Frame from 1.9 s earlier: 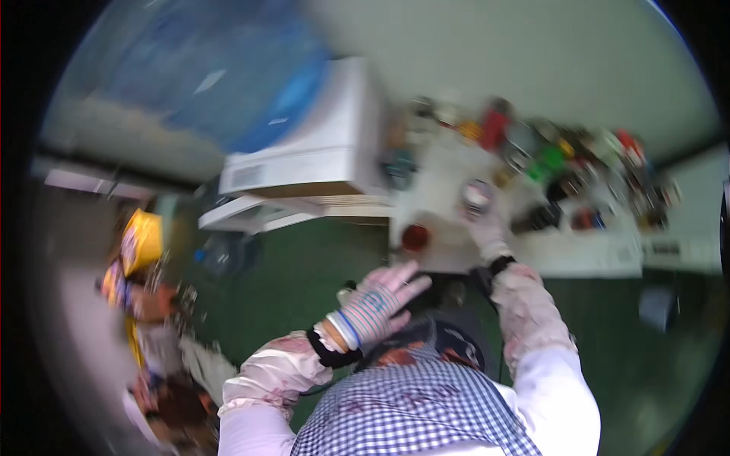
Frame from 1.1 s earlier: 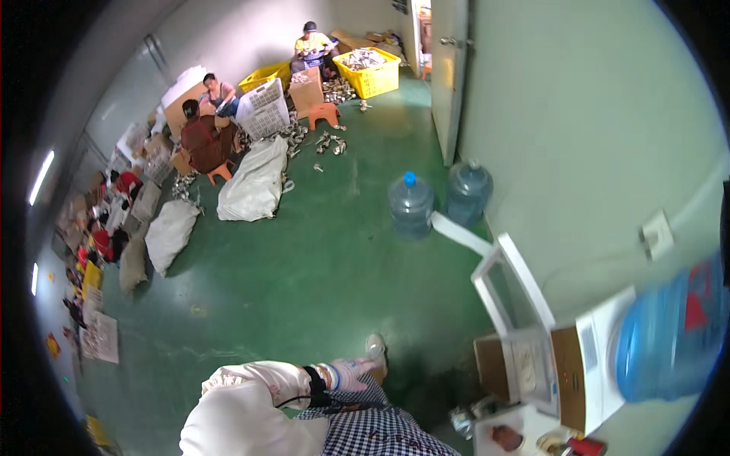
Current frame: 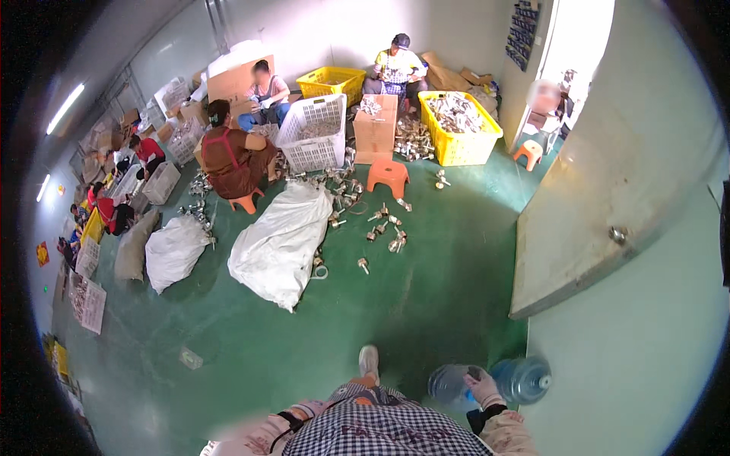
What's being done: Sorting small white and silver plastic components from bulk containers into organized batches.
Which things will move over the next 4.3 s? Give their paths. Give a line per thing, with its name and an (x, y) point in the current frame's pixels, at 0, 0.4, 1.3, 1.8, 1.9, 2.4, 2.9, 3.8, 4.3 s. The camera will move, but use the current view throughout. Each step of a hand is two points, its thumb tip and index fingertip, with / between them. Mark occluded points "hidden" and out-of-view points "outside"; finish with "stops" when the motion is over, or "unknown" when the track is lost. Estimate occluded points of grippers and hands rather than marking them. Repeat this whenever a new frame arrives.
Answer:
left hand: (328, 411)/(330, 405) (357, 331)/(355, 334) (395, 176)/(393, 181) (380, 153)/(374, 160) (381, 138)/(375, 147) (375, 107)/(373, 115) (352, 117)/(351, 122) (375, 139)/(375, 143) (377, 134)/(378, 138)
right hand: (459, 377)/(466, 371) (478, 347)/(480, 347) (472, 183)/(474, 188) (436, 123)/(433, 130) (436, 119)/(433, 126) (428, 107)/(427, 113) (410, 103)/(412, 110) (393, 138)/(393, 141) (392, 117)/(393, 116)

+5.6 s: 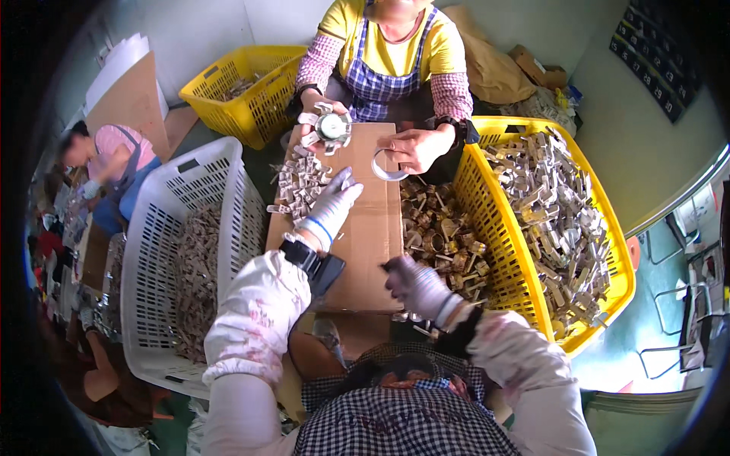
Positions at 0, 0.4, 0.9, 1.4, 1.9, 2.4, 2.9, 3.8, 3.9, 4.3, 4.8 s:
small knife with white wrapped handle: (391, 268) (424, 179) (404, 152) (399, 161) (420, 161) (438, 172) (429, 206) (430, 259) (436, 257) (439, 258) (443, 259)
roll of tape: (390, 164) (397, 178) (409, 195) (409, 199) (403, 208) (396, 230) (395, 236) (414, 329) (414, 326) (391, 294) (349, 250)
left hand: (366, 181)/(359, 166) (389, 173)/(382, 148) (403, 185)/(401, 166) (403, 188)/(416, 170) (401, 193)/(411, 178) (399, 220)/(395, 200) (406, 242)/(398, 225) (405, 302)/(415, 305) (409, 296)/(414, 303) (394, 265)/(397, 280) (330, 220)/(337, 222)
right hand: (400, 265)/(389, 267) (431, 179)/(428, 168) (407, 151)/(410, 148) (396, 158)/(406, 154) (425, 157)/(426, 157) (445, 174)/(443, 167) (406, 227)/(414, 215) (414, 279)/(416, 273) (422, 280)/(417, 269) (516, 218)/(500, 210) (430, 271)/(422, 265)

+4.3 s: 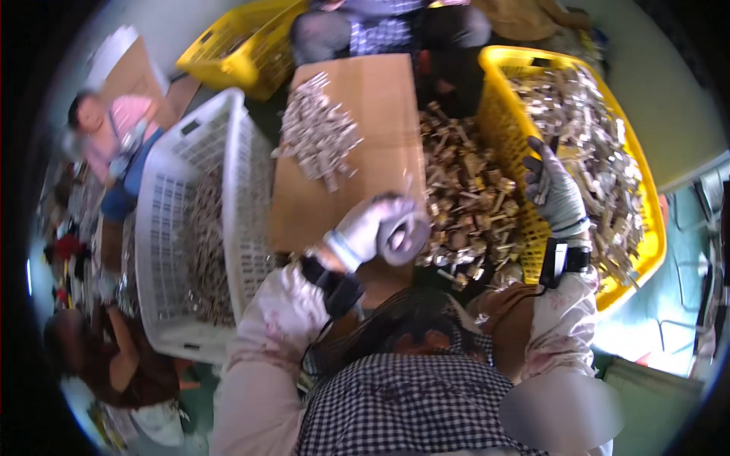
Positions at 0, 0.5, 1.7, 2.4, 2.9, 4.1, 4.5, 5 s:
small knife with white wrapped handle: (458, 193) (462, 194) (363, 342) hidden hidden (465, 210) (463, 215) (454, 218)
roll of tape: (404, 236) (355, 186) (345, 159) (339, 163) (358, 163) (371, 180) (402, 291) (401, 293)
left hand: (406, 202)/(410, 219) (331, 157)/(339, 158) (321, 133)/(330, 135) (318, 137)/(319, 132) (345, 132)/(342, 136) (341, 163)/(361, 162) (382, 266)/(402, 275) (405, 270)/(406, 268)
right hand: (545, 149)/(525, 141) (447, 207)/(439, 201) (358, 360)/(338, 345) (395, 315)/(389, 300) (401, 264)/(392, 249) (450, 217)/(448, 206) (449, 222)/(446, 212) (441, 225)/(440, 217)

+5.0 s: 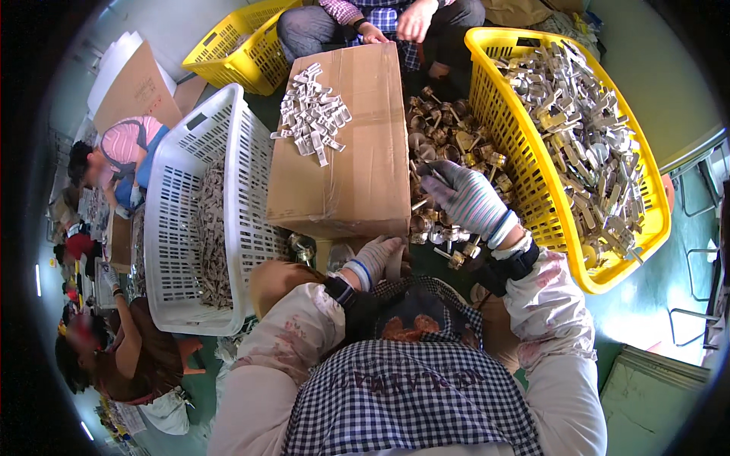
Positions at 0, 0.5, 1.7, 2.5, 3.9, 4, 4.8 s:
small knife with white wrapped handle: (437, 177) hidden hidden hidden (352, 96) (346, 92) hidden
roll of tape: (395, 263) (393, 249) (402, 253) (403, 252) (418, 258) (418, 260) (424, 256)
pile of white plastic clips: (311, 113) (311, 113) (311, 113) (311, 113) (330, 117) (328, 118) (332, 98)
left hand: (398, 239)/(400, 239) (394, 234)/(395, 230) (400, 227)/(406, 229) (402, 230)/(406, 236) (413, 239)/(417, 240) (412, 242)/(415, 243) (418, 251)/(421, 247)
right hand: (422, 183)/(423, 177) (416, 193)/(409, 182) (422, 259)/(420, 248) (423, 265)/(422, 257) (345, 106)/(354, 101) (338, 101)/(346, 95) (296, 127)/(296, 120)

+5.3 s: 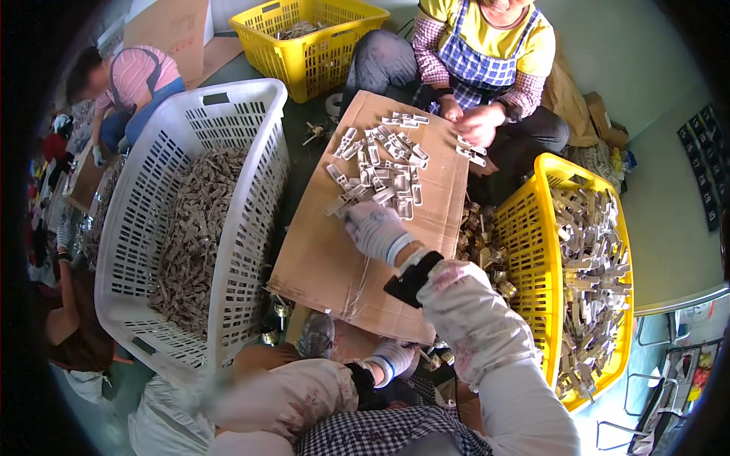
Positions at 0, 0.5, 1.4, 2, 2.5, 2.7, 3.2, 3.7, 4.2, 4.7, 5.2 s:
small knife with white wrapped handle: hidden (399, 185) (490, 315) (429, 366) hidden hidden hidden hidden hidden hidden hidden
roll of tape: (408, 360) (409, 360) (402, 354) (398, 350) (388, 352) (388, 352) hidden hidden hidden hidden hidden
left hand: (411, 345)/(412, 341) (410, 343)/(412, 339) (406, 360)/(416, 335) (400, 333)/(403, 327) (386, 342)/(397, 330) (388, 344)/(400, 330) (392, 333)/(396, 331) (387, 330)/(385, 327) (375, 326)/(372, 321) (382, 323)/(381, 322) (378, 334)/(374, 325)
right hand: (348, 225)/(350, 223) (385, 195)/(395, 193) (477, 329)/(472, 317) (430, 382)/(428, 370) (432, 378)/(431, 369) (426, 383)/(421, 370) (428, 380)/(425, 371) (414, 371)/(411, 363) (415, 372)/(412, 363) unknown

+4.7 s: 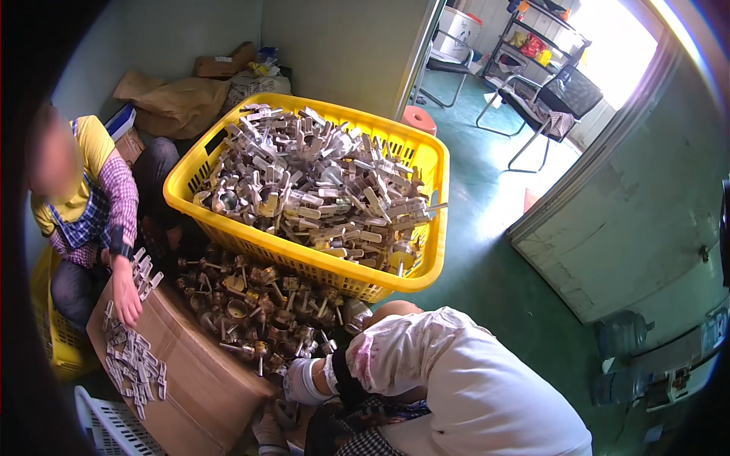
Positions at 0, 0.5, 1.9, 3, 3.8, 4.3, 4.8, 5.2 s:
left hand: (260, 399)/(265, 396) (270, 406)/(266, 403) (277, 400)/(273, 394) (274, 399)/(273, 393) (272, 398)/(272, 394) (275, 400)/(272, 395) (273, 398)/(272, 394) (270, 396)/(270, 393)

